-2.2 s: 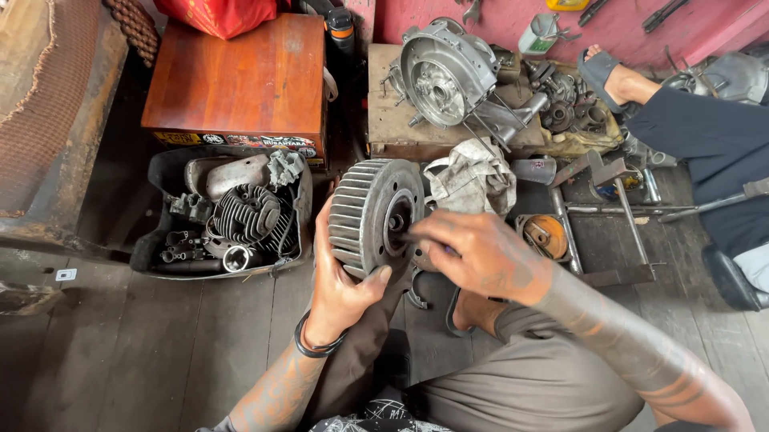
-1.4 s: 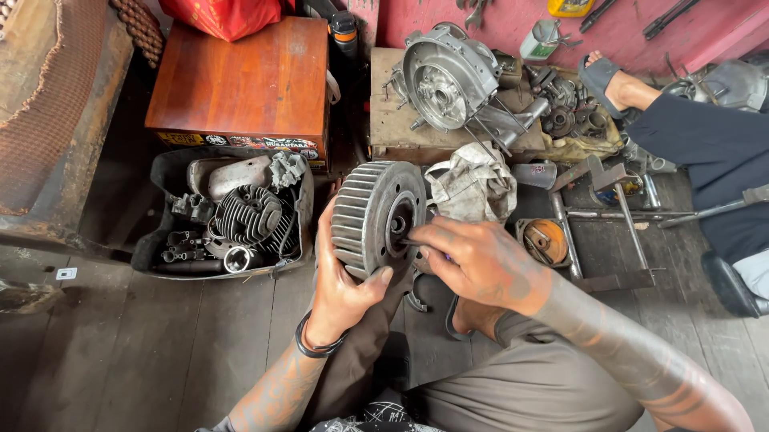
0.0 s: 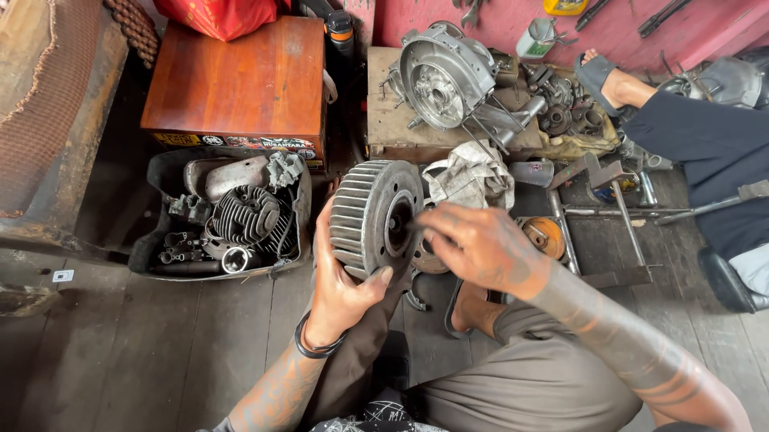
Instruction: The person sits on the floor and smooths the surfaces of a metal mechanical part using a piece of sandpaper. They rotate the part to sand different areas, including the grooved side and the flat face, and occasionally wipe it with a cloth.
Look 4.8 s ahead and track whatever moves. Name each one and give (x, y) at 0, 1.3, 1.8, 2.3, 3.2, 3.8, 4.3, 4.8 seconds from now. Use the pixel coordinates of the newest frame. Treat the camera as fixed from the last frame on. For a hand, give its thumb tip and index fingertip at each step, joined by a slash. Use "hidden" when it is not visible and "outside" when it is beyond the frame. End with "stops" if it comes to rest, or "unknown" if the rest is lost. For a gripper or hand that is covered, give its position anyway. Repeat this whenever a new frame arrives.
folded reddish-brown sandpaper: (412, 226) (403, 240) (411, 236) (420, 219) (409, 238) (413, 226) (409, 233) (407, 237)
right hand: (430, 229)/(416, 223) (419, 246)/(404, 236) (428, 245)/(416, 236) (435, 228)/(424, 218) (426, 246)/(413, 236) (428, 235)/(417, 222) (427, 236)/(411, 229) (426, 245)/(412, 236)

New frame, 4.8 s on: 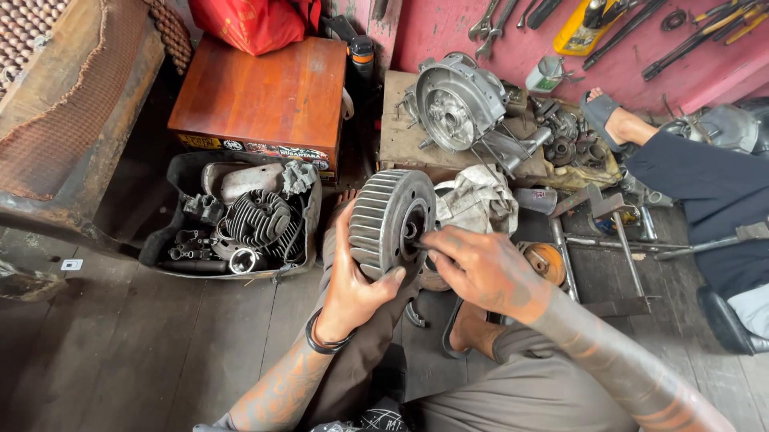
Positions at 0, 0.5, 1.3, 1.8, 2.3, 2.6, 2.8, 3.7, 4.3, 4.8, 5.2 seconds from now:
round finned metal cylinder head: (393, 226) (395, 225) (396, 227) (395, 226) (394, 224) (394, 225) (394, 224) (397, 223) (397, 225) (399, 227) (373, 219)
folded reddish-brown sandpaper: (418, 245) (419, 246) (421, 243) (421, 245) (423, 239) (420, 242) (433, 224) (424, 241) (432, 229) (429, 246) (522, 176)
left hand: (403, 271)/(362, 193) (404, 271)/(365, 194) (406, 273)/(366, 194) (405, 273)/(365, 194) (403, 273)/(363, 196) (404, 273)/(363, 195) (405, 273)/(364, 195) (407, 275)/(365, 193) (411, 280)/(365, 195) (401, 276)/(365, 197) (336, 255)/(352, 216)
right hand: (436, 252)/(423, 244) (434, 252)/(421, 242) (434, 249)/(424, 245) (434, 253)/(425, 245) (435, 242)/(425, 238) (436, 246)/(422, 243) (449, 229)/(437, 222) (440, 246)/(426, 241) (452, 230)/(435, 225) (446, 246)/(435, 245) (528, 183)/(525, 166)

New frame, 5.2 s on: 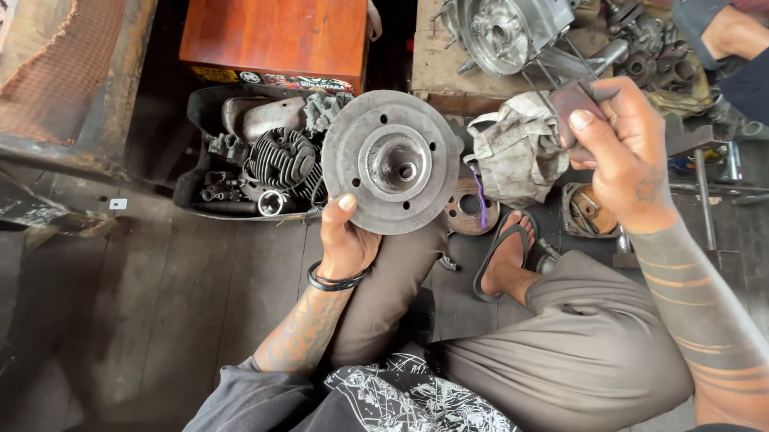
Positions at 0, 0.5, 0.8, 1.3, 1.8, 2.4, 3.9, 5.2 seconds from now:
round finned metal cylinder head: (392, 162) (392, 179) (405, 188) (403, 196) (388, 181) (422, 201) (429, 183) (441, 179)
folded reddish-brown sandpaper: (574, 112) (570, 110) (575, 107) (579, 113) (560, 120) (547, 125) (485, 160) (527, 137)
left hand: (350, 201)/(368, 158) (329, 199)/(364, 158) (343, 204)/(372, 155) (341, 200)/(368, 150) (333, 190)/(371, 143) (396, 178)/(416, 166) (423, 209)/(412, 141) (418, 206)/(402, 132)
right hand: (580, 121)/(580, 99) (577, 120)/(575, 98) (583, 120)/(579, 100) (587, 125)/(586, 99) (565, 131)/(565, 105) (551, 135)/(546, 111) (493, 165)/(481, 155) (539, 144)/(536, 125)

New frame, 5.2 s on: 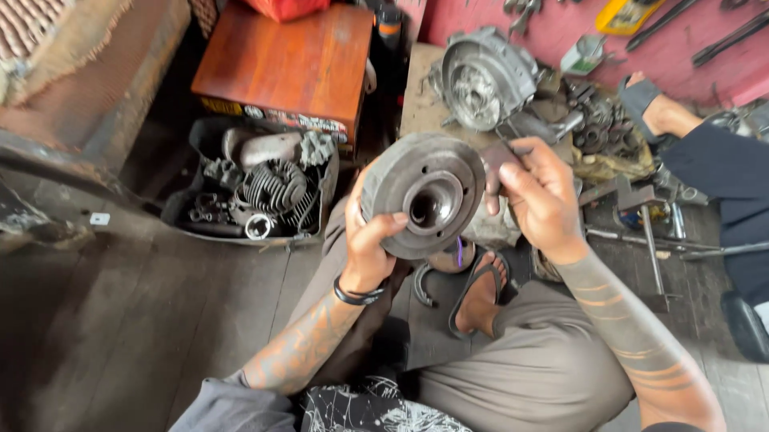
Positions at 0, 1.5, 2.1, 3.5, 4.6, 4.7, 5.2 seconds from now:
round finned metal cylinder head: (423, 196) (420, 181) (424, 180) (423, 184) (427, 184) (426, 185) (428, 193)
folded reddish-brown sandpaper: (499, 163) (452, 196) (454, 194) (450, 200) (452, 198) (446, 209) (639, 158)
left hand: (402, 218)/(390, 153) (429, 226)/(392, 161) (423, 227)/(395, 162) (417, 229)/(395, 164) (420, 228)/(398, 163) (417, 226)/(396, 162) (398, 234)/(401, 164)
right hand: (509, 170)/(506, 153) (462, 195)/(453, 192) (470, 202)/(459, 189) (465, 205)/(455, 191) (468, 205)/(457, 192) (464, 216)/(452, 206) (640, 162)/(628, 154)

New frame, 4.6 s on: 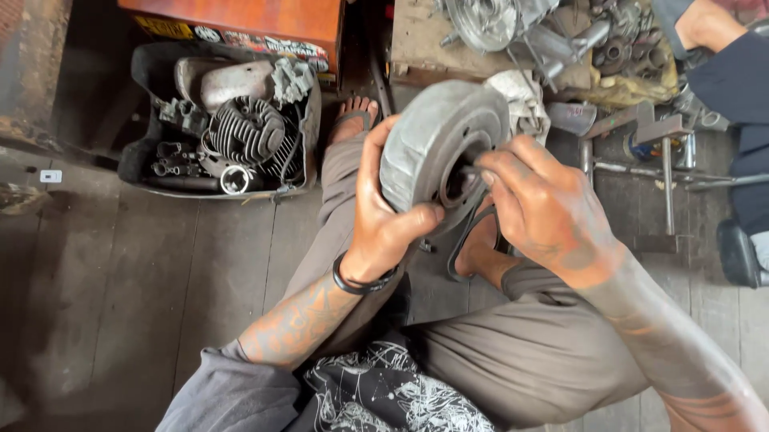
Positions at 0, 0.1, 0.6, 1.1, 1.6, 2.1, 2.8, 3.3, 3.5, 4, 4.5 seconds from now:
round finned metal cylinder head: (445, 154) (442, 153) (445, 166) (443, 157) (435, 151) (437, 150) (428, 171) stops
folded reddish-brown sandpaper: (473, 170) (465, 182) (719, 122) (710, 113) (691, 127) (673, 111) (513, 180) (558, 180) (546, 177) (544, 172) (566, 172)
left hand: (436, 214)/(405, 122) (429, 207)/(403, 119) (407, 222)/(409, 124) (403, 217)/(403, 118) (390, 210)/(397, 110) (396, 206)/(401, 111) (412, 216)/(392, 124) stops
right hand: (494, 179)/(481, 163) (486, 192)/(472, 180) (722, 129)/(703, 114) (716, 123)/(706, 94) (695, 140)/(676, 122) (661, 139)/(686, 103) (525, 172)/(509, 171) (569, 153)/(544, 181) (553, 150)/(531, 168) (557, 152)/(540, 149) (574, 150)/(547, 155)

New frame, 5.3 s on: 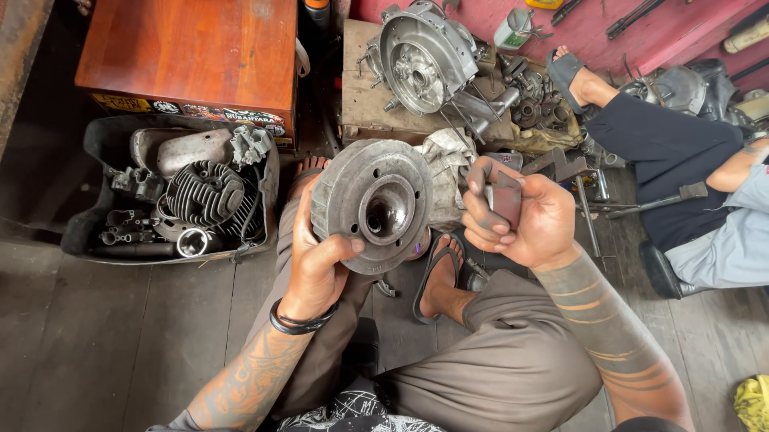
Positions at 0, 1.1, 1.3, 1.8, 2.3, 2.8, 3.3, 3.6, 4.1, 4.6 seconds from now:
folded reddish-brown sandpaper: (505, 200) (479, 194) (485, 186) (510, 151) (518, 151) (516, 155) (531, 150) (536, 155) (529, 168) (486, 192)
right hand: (523, 182)/(484, 187) (476, 201)/(483, 197) (480, 186)/(490, 182) (516, 138)/(509, 135) (519, 141)/(513, 131) (515, 144)/(517, 140) (532, 138)/(527, 128) (540, 144)/(534, 134) (525, 157)/(520, 153) (477, 193)/(470, 184)

